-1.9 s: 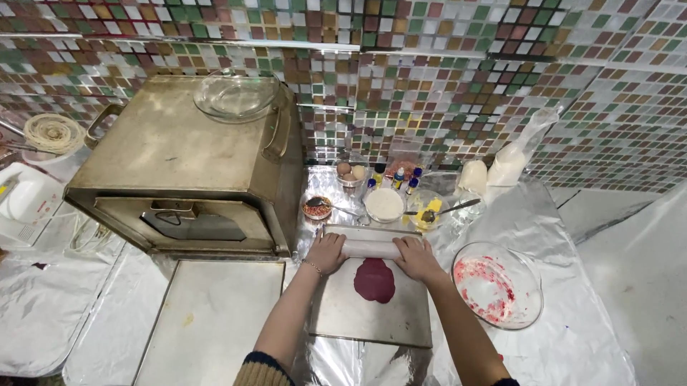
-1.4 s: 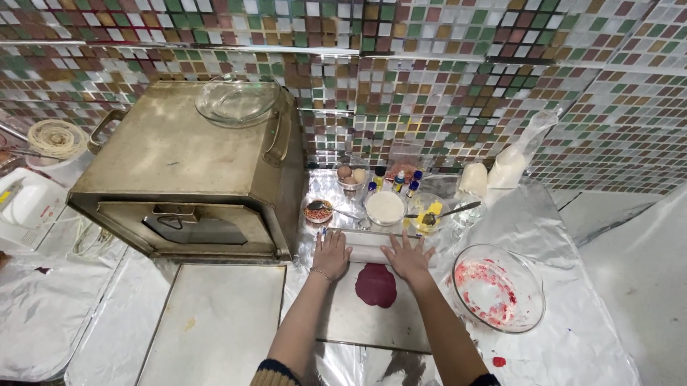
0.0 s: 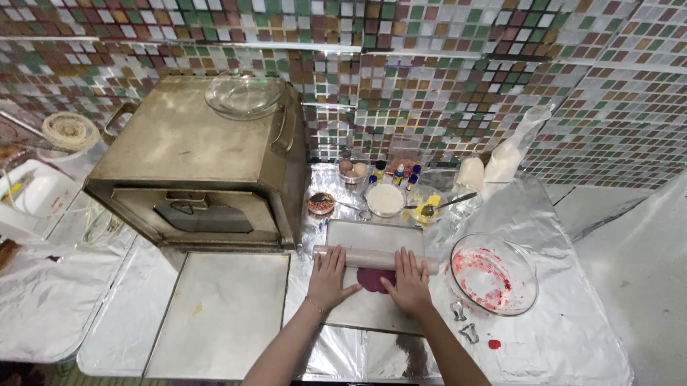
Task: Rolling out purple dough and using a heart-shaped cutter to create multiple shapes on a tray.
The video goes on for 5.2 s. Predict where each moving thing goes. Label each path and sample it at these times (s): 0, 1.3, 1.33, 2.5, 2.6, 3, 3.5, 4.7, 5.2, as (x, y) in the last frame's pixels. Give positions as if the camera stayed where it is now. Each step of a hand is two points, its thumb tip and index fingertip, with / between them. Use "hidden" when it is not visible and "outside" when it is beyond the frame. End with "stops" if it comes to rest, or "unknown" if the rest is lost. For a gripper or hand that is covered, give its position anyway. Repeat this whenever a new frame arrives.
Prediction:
left hand: (365, 286)/(345, 250) (367, 281)/(346, 243) (367, 283)/(346, 244) (369, 285)/(346, 246) (369, 288)/(346, 248) (366, 296)/(344, 252) (367, 268)/(345, 237) (365, 283)/(345, 244) (348, 263)/(343, 242)
right hand: (379, 276)/(396, 252) (379, 266)/(394, 244) (379, 268)/(395, 245) (379, 281)/(395, 254) (378, 285)/(395, 257) (379, 293)/(395, 263) (379, 262)/(392, 244) (378, 272)/(393, 248) (382, 260)/(391, 241)

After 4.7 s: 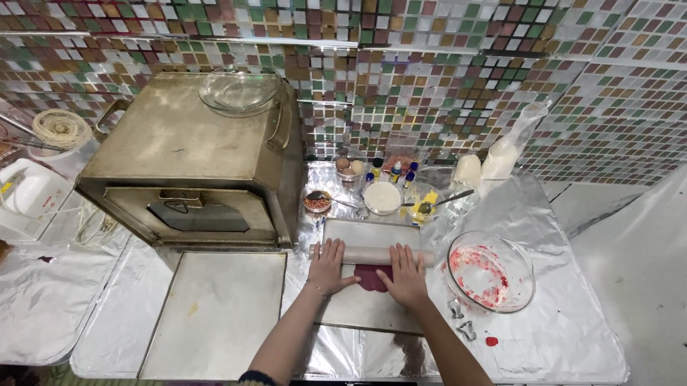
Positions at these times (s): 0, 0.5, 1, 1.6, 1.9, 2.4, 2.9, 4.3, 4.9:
pale rolling pin: (371, 255) (371, 250) (370, 251) (371, 267) (372, 268) (373, 272) (373, 278) (373, 280) (372, 266)
left hand: (363, 281)/(343, 243) (346, 262)/(341, 241) (343, 263)/(340, 244) (344, 277)/(344, 257) (353, 268)/(343, 250) (351, 267)/(342, 253) (351, 283)/(343, 263) (363, 305)/(344, 267) (366, 270)/(342, 246)
right hand: (376, 270)/(390, 246) (380, 259)/(389, 239) (393, 260)/(390, 241) (391, 278)/(390, 258) (384, 258)/(393, 247) (388, 262)/(396, 249) (390, 280)/(398, 260) (389, 291)/(397, 267) (384, 254)/(393, 246)

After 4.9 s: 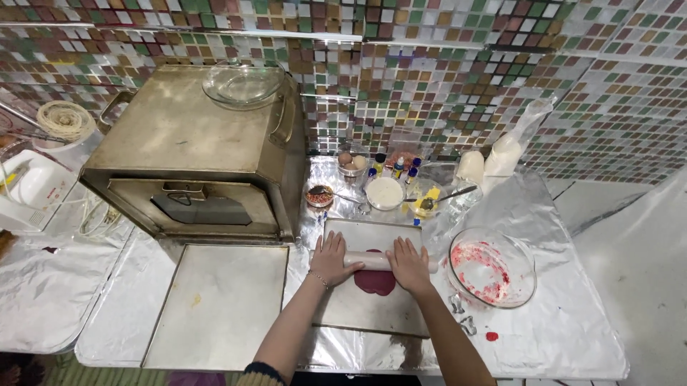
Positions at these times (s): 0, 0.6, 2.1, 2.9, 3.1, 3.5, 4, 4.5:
pale rolling pin: (372, 261) (374, 275) (372, 257) (372, 249) (371, 242) (371, 270) (372, 270) (373, 277)
left hand: (367, 264)/(343, 240) (366, 308)/(346, 262) (359, 272)/(344, 240) (348, 258)/(346, 240) (350, 254)/(345, 234) (347, 281)/(344, 260) (348, 254)/(338, 245) (350, 268)/(339, 254)
right hand: (385, 249)/(394, 241) (384, 289)/(398, 263) (381, 246)/(392, 236) (385, 256)/(385, 240) (386, 250)/(385, 233) (383, 276)/(383, 259) (384, 255)/(394, 247) (390, 267)/(396, 251)

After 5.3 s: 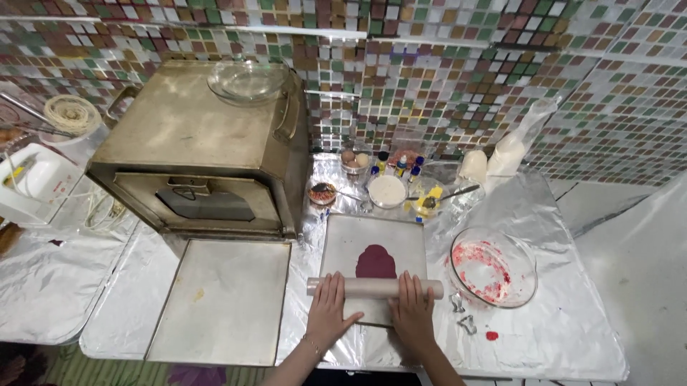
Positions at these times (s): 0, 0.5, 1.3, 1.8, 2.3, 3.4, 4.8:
pale rolling pin: (375, 287) (375, 291) (374, 267) (375, 281) (375, 283) (375, 269) (374, 270)
left hand: (366, 314)/(342, 275) (366, 327)/(342, 284) (368, 262)/(344, 241) (369, 308)/(343, 264) (368, 317)/(344, 271) (371, 276)/(344, 248) (353, 286)/(344, 253)
right hand: (389, 301)/(400, 276) (385, 314)/(401, 283) (381, 254)/(396, 241) (380, 295)/(399, 266) (381, 304)/(399, 273) (381, 266)/(396, 246) (385, 281)/(391, 256)

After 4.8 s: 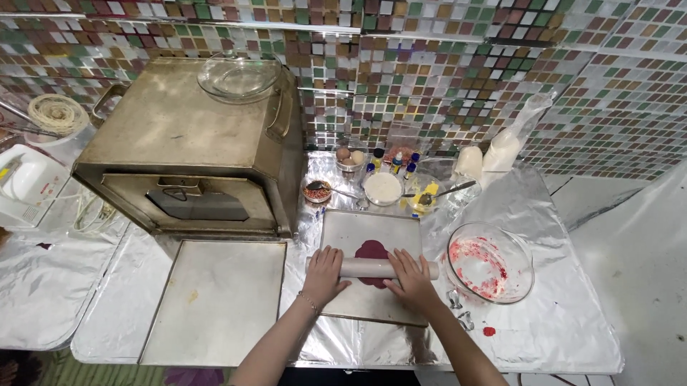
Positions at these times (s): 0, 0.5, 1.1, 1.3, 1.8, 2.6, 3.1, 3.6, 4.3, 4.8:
pale rolling pin: (371, 268) (370, 257) (368, 230) (367, 231) (368, 231) (368, 236) (368, 239) stops
left hand: (350, 285)/(341, 251) (344, 269)/(343, 250) (345, 238)/(343, 224) (345, 240)/(343, 223) (350, 227)/(340, 215) (359, 247)/(339, 224) (364, 257)/(340, 227) (364, 261)/(340, 227) (364, 260)/(340, 227) (363, 277)/(341, 234)
right hand: (382, 279)/(388, 253) (389, 268)/(386, 248) (386, 239)/(383, 222) (387, 239)/(383, 223) (386, 233)/(390, 214) (376, 239)/(391, 222) (375, 245)/(391, 224) (373, 249)/(390, 227) (375, 246)/(389, 226) (374, 260)/(391, 234)

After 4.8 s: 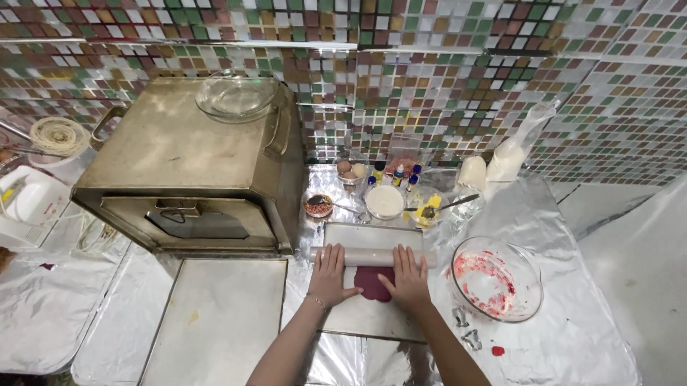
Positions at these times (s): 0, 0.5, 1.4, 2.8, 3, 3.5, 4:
right hand: (377, 275)/(394, 247) (377, 266)/(393, 242) (377, 272)/(393, 248) (377, 287)/(394, 256) (379, 290)/(395, 259) (375, 269)/(393, 243) (377, 278)/(393, 249)

